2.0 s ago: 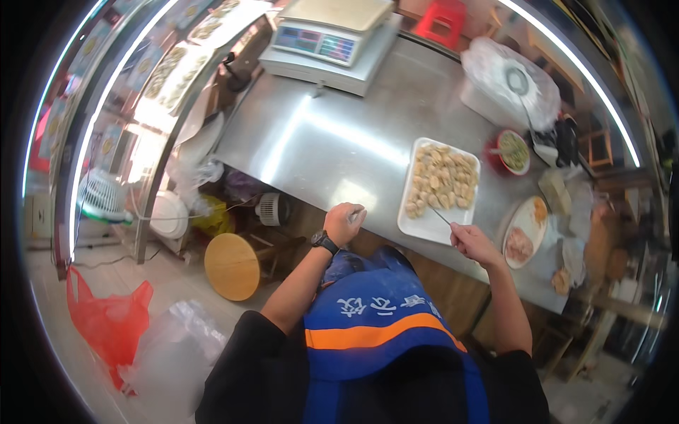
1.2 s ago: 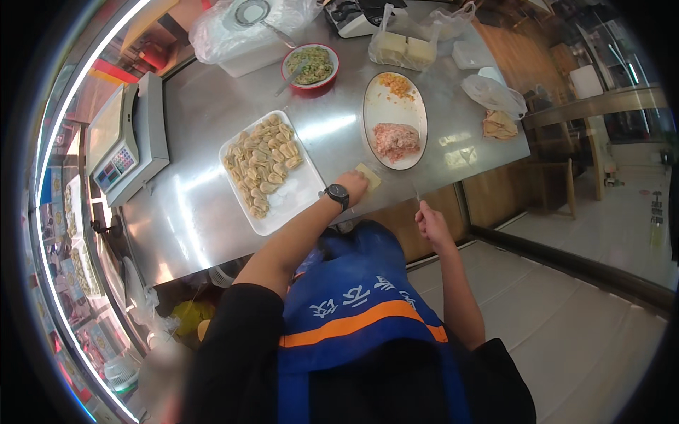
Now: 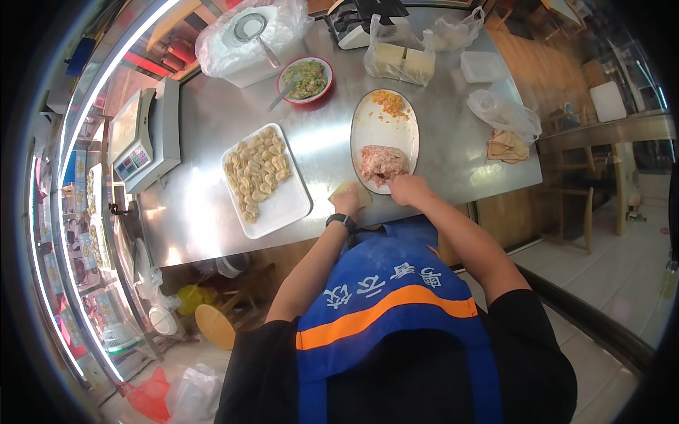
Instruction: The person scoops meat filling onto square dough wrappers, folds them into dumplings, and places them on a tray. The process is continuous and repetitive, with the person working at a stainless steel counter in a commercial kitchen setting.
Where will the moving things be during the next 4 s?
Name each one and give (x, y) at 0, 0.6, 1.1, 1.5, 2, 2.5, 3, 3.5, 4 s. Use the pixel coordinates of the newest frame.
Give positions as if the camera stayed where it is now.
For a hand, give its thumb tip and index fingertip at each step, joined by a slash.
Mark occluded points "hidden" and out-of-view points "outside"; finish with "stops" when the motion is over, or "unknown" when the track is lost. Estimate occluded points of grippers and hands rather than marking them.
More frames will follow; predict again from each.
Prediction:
small flat metal filling spatula: (384, 178) (378, 191) (366, 198) (362, 190) (377, 178) (383, 172) (386, 175) (399, 168) (398, 172)
square yellow dough wrapper: (354, 194) (358, 193) (348, 182) (352, 177) (357, 170) (364, 166) (370, 163) (365, 164) (360, 164)
left hand: (353, 184)/(353, 189) (350, 177)/(362, 181) (334, 175)/(351, 173) (340, 167)/(355, 168) (360, 164)/(366, 168) (350, 154)/(362, 163) (355, 151)/(365, 163) (344, 151)/(363, 151) (339, 153)/(359, 151)
right hand: (388, 183)/(400, 190) (382, 190)/(389, 200) (372, 200)/(385, 207) (370, 195)/(385, 203) (385, 184)/(396, 187) (393, 179)/(401, 184) (394, 182)/(403, 187) (403, 172)/(412, 179) (402, 171)/(409, 190)

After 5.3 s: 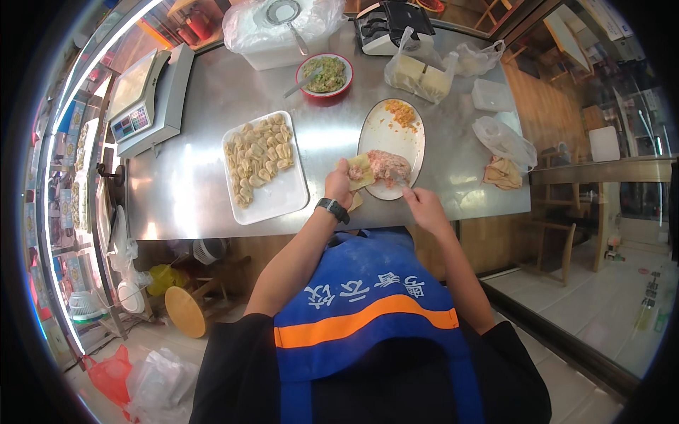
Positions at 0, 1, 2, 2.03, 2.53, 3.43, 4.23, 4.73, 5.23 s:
small flat metal filling spatula: (400, 184) (365, 191) (375, 217) (376, 216) (391, 216) (381, 182) (387, 179) (379, 180) (371, 189)
square yellow dough wrapper: (360, 172) (358, 186) hidden hidden hidden hidden hidden hidden hidden
square yellow dough wrapper: (355, 200) (355, 200) (355, 200) (355, 200) (351, 196) (346, 197) (351, 193) (355, 186) (352, 192)
left hand: (343, 159)/(359, 161) (366, 196)/(363, 187) (281, 186)/(273, 197) (279, 187)/(269, 196) (336, 210)/(336, 205) (334, 187)/(339, 189) (345, 183)/(346, 188) (358, 174)/(356, 184) (350, 172)/(358, 183)
right hand: (405, 189)/(411, 202) (369, 195)/(382, 205) (384, 219)/(398, 237) (385, 219)/(399, 236) (401, 217)/(410, 239) (383, 182)/(388, 193) (388, 182)/(392, 193) (377, 178)/(385, 191) (376, 187)/(375, 201)

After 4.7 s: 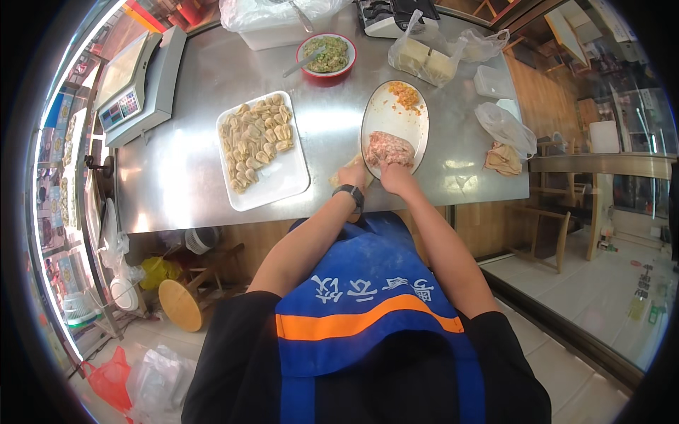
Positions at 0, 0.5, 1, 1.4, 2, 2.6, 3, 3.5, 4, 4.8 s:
small flat metal filling spatula: (382, 163) (372, 172) (360, 178) (375, 172) (403, 164) (376, 174) (383, 164) (371, 172) (383, 188) (388, 197)
square yellow dough wrapper: (353, 170) (352, 175) (358, 164) (367, 156) (374, 151) (376, 154) (379, 157) (364, 171) (324, 187) (261, 175)
left hand: (359, 157)/(356, 167) (352, 155)/(359, 166) (344, 154)/(356, 158) (364, 149)/(370, 151) (370, 143)/(377, 145) (357, 144)/(374, 148) (364, 153)/(370, 152) (364, 174)/(365, 168) (325, 180)/(318, 190) (293, 197)/(287, 183)
right hand: (381, 160)/(388, 174) (378, 170)/(376, 184) (366, 184)/(375, 196) (383, 173)/(385, 194) (409, 163)/(408, 181) (384, 176)/(392, 184) (390, 170)/(396, 184) (374, 175)/(387, 185) (390, 189)/(403, 205) (398, 200)/(406, 220)

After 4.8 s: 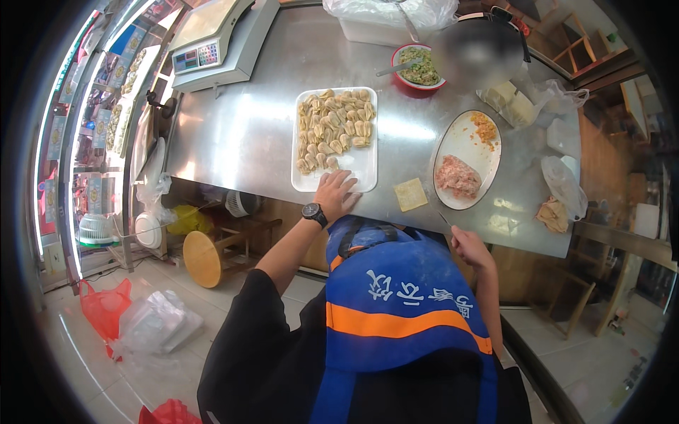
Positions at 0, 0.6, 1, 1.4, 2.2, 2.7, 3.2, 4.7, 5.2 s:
small flat metal filling spatula: (446, 220) (453, 216) (453, 210) (451, 208) (458, 200) (465, 189) (456, 190) (446, 194) (444, 198)
square yellow dough wrapper: (411, 194) (414, 195) (415, 192) (416, 192) (416, 193) (405, 185) (414, 176) (397, 161) (399, 159)
left hand: (355, 193)/(354, 178) (404, 205)/(402, 203) (406, 203)/(406, 201) (405, 202)/(404, 200) (406, 194)/(402, 192) (396, 186)/(393, 188) (404, 181)/(397, 186) (397, 165)/(390, 162) (401, 157)/(402, 160)
right hand: (454, 226)/(455, 246) (461, 219)/(460, 238) (462, 218)/(460, 235) (460, 214)/(457, 234) (460, 203)/(454, 220) (467, 184)/(460, 199) (458, 193)/(456, 197) (452, 192)/(441, 214) (447, 199)/(443, 215)

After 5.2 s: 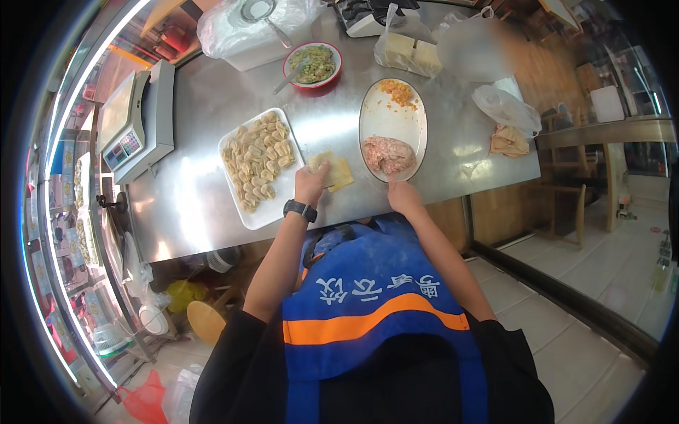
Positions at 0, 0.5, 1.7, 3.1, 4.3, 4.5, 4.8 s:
small flat metal filling spatula: (387, 177) (410, 174) (401, 176) (398, 173) (421, 161) (430, 173) (406, 171)
square yellow dough wrapper: (321, 163) (351, 181) (387, 176) (387, 166) (367, 171) (371, 180) (375, 176)
left hand: (325, 159)/(329, 161) (344, 167)/(351, 175) (374, 160)/(379, 164) (387, 159)/(393, 166) (349, 159)/(362, 160) (355, 169)/(367, 172) (361, 165)/(372, 169)
right hand: (389, 177)/(395, 192) (410, 172)/(412, 190) (405, 168)/(408, 177) (401, 177)/(405, 197) (425, 166)/(431, 184) (435, 173)/(443, 190) (406, 167)/(412, 182)

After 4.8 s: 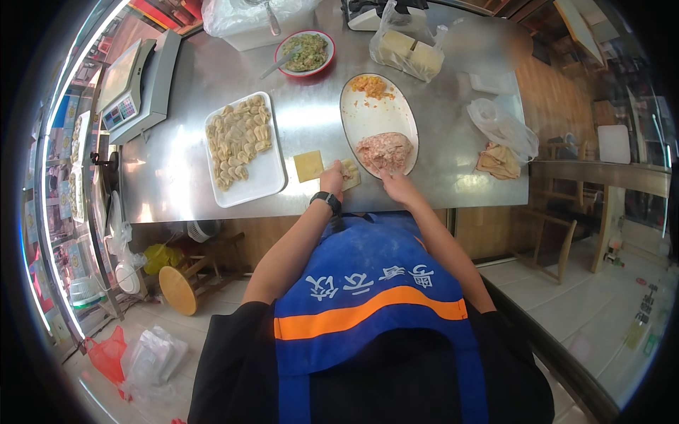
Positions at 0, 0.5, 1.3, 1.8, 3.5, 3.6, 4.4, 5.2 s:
small flat metal filling spatula: (382, 173) (369, 171) (355, 176) (357, 178) (394, 189) (394, 185) (386, 168) (384, 156)
square yellow dough wrapper: (348, 174) (356, 171) (352, 165) (345, 169) (248, 179) stops
left hand: (337, 159)/(348, 165) (344, 155)/(354, 162) (336, 155)/(348, 158) (353, 178)/(353, 168) (332, 178)/(329, 174) (332, 176)/(330, 173) (315, 168)/(312, 170) (317, 167)/(316, 164)
right hand: (382, 170)/(387, 185) (369, 172)/(374, 181) (361, 182)/(376, 191) (363, 180)/(380, 190) (401, 194)/(411, 214) (402, 191)/(411, 211) (386, 164)/(392, 176) (382, 162)/(382, 170)

